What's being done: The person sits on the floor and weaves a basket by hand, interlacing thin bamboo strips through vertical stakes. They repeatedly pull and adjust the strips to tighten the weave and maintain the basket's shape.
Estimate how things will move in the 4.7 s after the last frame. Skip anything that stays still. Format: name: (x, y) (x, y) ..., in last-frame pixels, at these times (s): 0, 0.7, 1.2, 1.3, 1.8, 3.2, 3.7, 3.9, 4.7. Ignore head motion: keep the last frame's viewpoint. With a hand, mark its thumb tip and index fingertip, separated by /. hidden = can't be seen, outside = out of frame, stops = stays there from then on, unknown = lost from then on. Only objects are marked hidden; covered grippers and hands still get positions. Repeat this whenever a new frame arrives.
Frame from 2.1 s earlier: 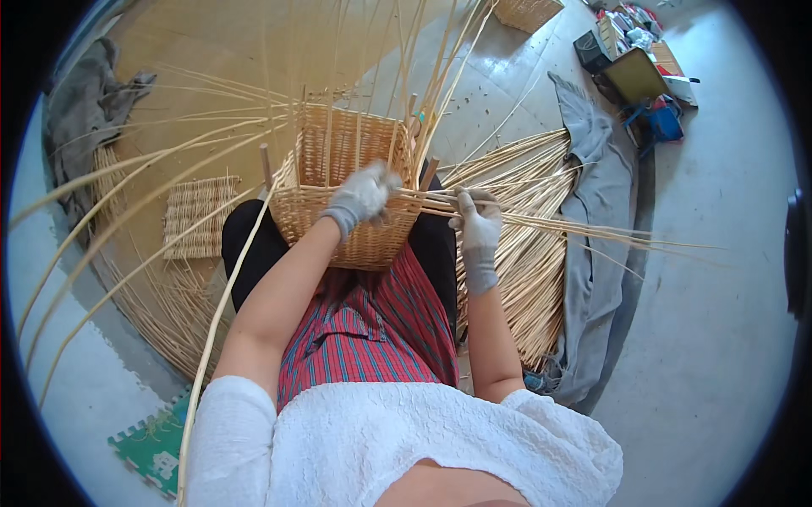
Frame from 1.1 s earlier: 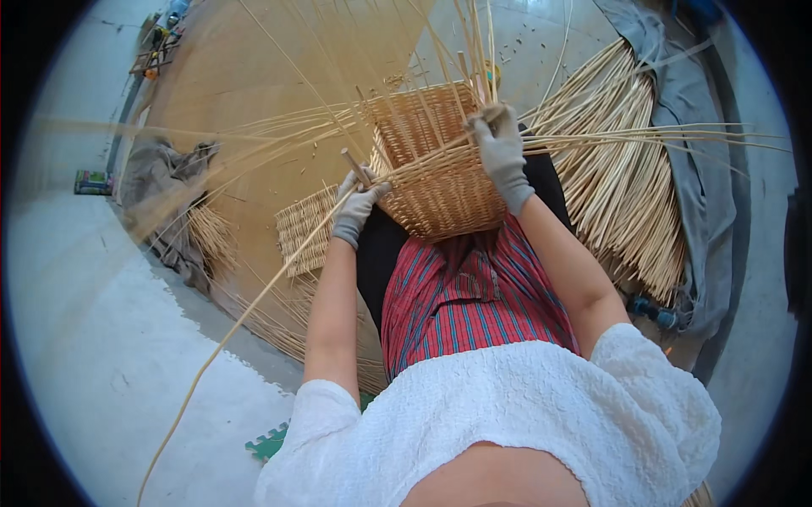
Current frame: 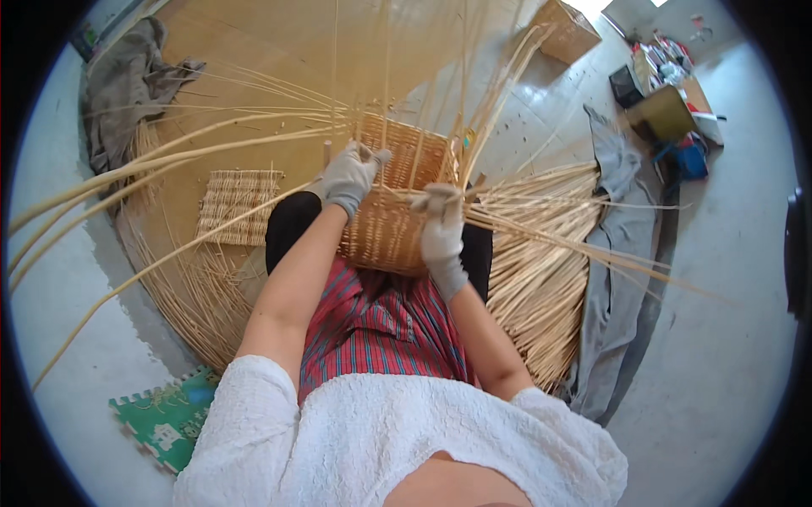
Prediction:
left hand: (385, 156)/(366, 154) (429, 187)/(419, 194) (282, 184)/(287, 178) (299, 162)/(314, 170) (348, 190)/(333, 182) (379, 174)/(372, 169) (399, 186)/(391, 194) (388, 176)/(382, 167) (451, 225)/(466, 183)
right hand: (444, 189)/(444, 184) (502, 209)/(505, 199) (269, 285)/(274, 274) (298, 299)/(312, 291) (416, 188)/(415, 182) (482, 204)/(491, 198) (477, 176)/(488, 158) (497, 214)/(498, 213) (544, 193)/(543, 187)

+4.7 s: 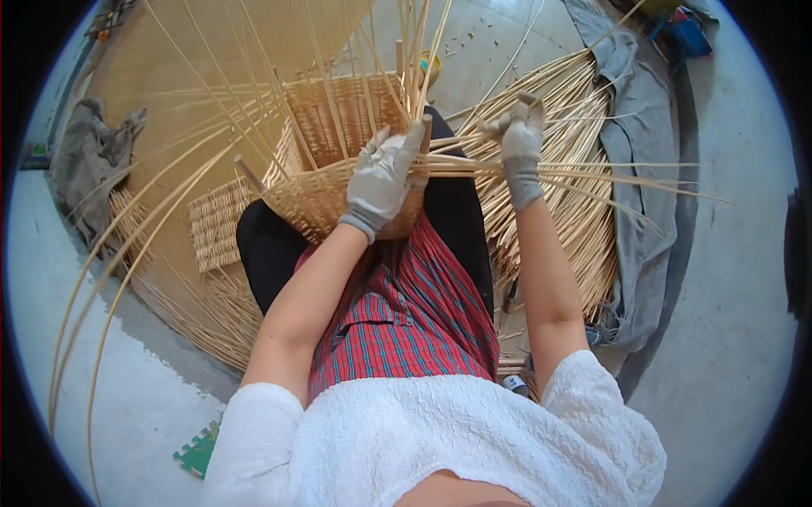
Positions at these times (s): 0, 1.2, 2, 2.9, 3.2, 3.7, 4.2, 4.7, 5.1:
unfinished woven wicker basket: (345, 165) (344, 142) (268, 165) (300, 150) (313, 153) (329, 157) (293, 284) (428, 207) (429, 76)
left hand: (420, 176)/(415, 124) (380, 213)/(374, 169) (340, 166)/(286, 140) (327, 197)/(263, 165) (353, 161)/(317, 112) (379, 155)/(362, 122) (302, 200)/(240, 115) (520, 399)/(585, 387) (475, 215)/(447, 95)
right hand: (523, 103)/(521, 96) (396, 121)/(418, 121) (237, 124)/(215, 88) (486, 141)/(488, 137) (529, 137)/(537, 128) (417, 153)/(414, 145) (453, 91)/(430, 85) (542, 116)/(506, 93) (585, 133)/(556, 105)

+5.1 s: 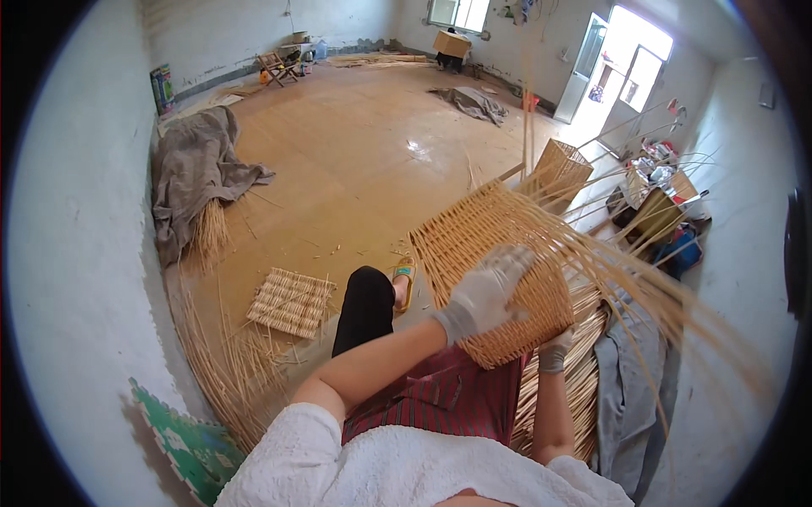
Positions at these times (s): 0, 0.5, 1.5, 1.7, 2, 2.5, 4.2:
unfinished woven wicker basket: (495, 270) (443, 273) (438, 267) (437, 259) (432, 274) stops
left hand: (524, 305)/(528, 253) (397, 256)/(385, 230) (430, 240)/(430, 208) (411, 245)/(406, 216) (397, 270)/(393, 246) (398, 276)/(397, 260) (368, 281)/(367, 254)
right hand: (576, 317)/(561, 301) (513, 254)/(515, 244) (454, 226)/(472, 226) (444, 232)/(465, 235) (440, 262)/(462, 262) (459, 270)/(474, 256) (467, 226)/(466, 234)

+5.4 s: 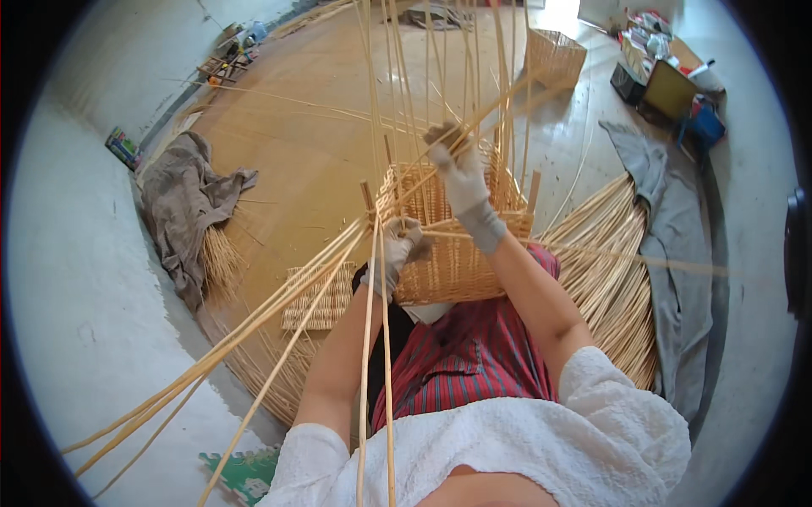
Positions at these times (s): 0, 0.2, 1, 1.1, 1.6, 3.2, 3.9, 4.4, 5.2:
left hand: (419, 230)/(417, 224) (427, 229)/(425, 223) (423, 219)/(423, 230) (426, 225)/(423, 234) (428, 216)/(422, 233) (469, 212)/(464, 224) (504, 213)/(497, 218) (530, 230)/(518, 180) (435, 193)/(452, 201)
right hand: (431, 153)/(429, 143) (385, 116)/(382, 102) (510, 224)/(511, 216) (510, 217)/(513, 211) (486, 190)/(488, 159) (559, 198)/(546, 206) (527, 144)/(528, 126) (609, 180)/(594, 174) (495, 219)/(510, 200)

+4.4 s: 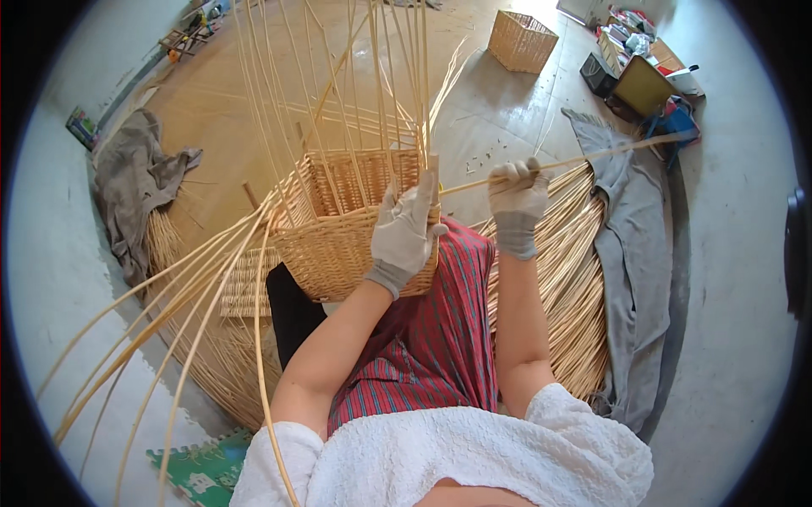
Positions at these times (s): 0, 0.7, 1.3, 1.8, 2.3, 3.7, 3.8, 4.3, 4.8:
left hand: (449, 225)/(430, 169) (334, 185)/(356, 193) (434, 229)/(436, 204) (295, 281)/(291, 271) (297, 278)/(293, 268) (266, 257)/(268, 260) (283, 275)/(281, 276) (296, 241)/(281, 236) (293, 265)/(271, 251)
right hand: (551, 169)/(531, 162) (409, 211)/(429, 189) (416, 185)/(430, 166) (706, 463)/(694, 456) outside/(667, 483) (280, 334)/(269, 322) (253, 354)/(235, 336) (267, 270)/(268, 263) (259, 307)/(271, 296)

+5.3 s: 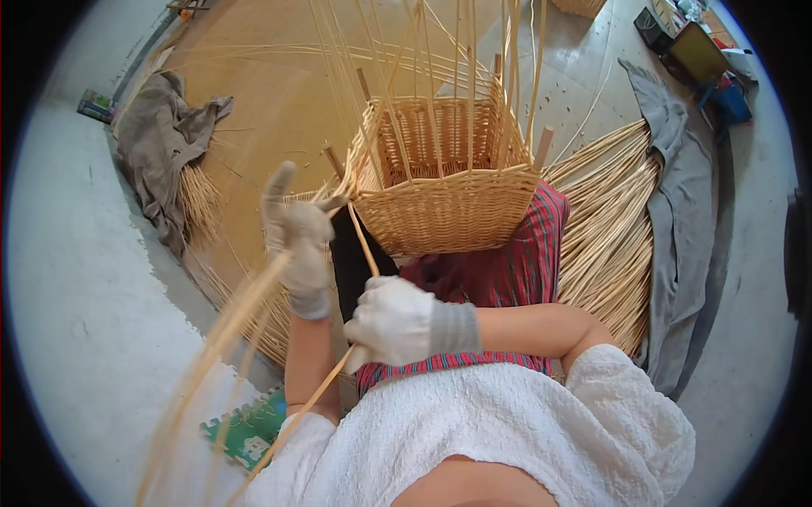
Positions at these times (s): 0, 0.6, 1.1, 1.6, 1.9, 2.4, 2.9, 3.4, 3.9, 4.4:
left hand: (303, 210)/(300, 168) (377, 200)/(343, 172) (392, 187)/(366, 145) (385, 172)/(358, 144) (389, 203)/(377, 183) (436, 162)/(435, 167) (433, 135)/(422, 120) (486, 153)/(477, 161) (373, 210)/(352, 191) (372, 212)/(355, 195)
right hand: (362, 365)/(377, 336) (490, 164)/(482, 151) (448, 225)/(438, 219) (436, 112)/(445, 69) (528, 178)/(530, 175) (489, 110)/(487, 80) (548, 153)/(549, 151) (569, 148)/(572, 128) (431, 188)/(424, 177) (356, 110)/(399, 99)

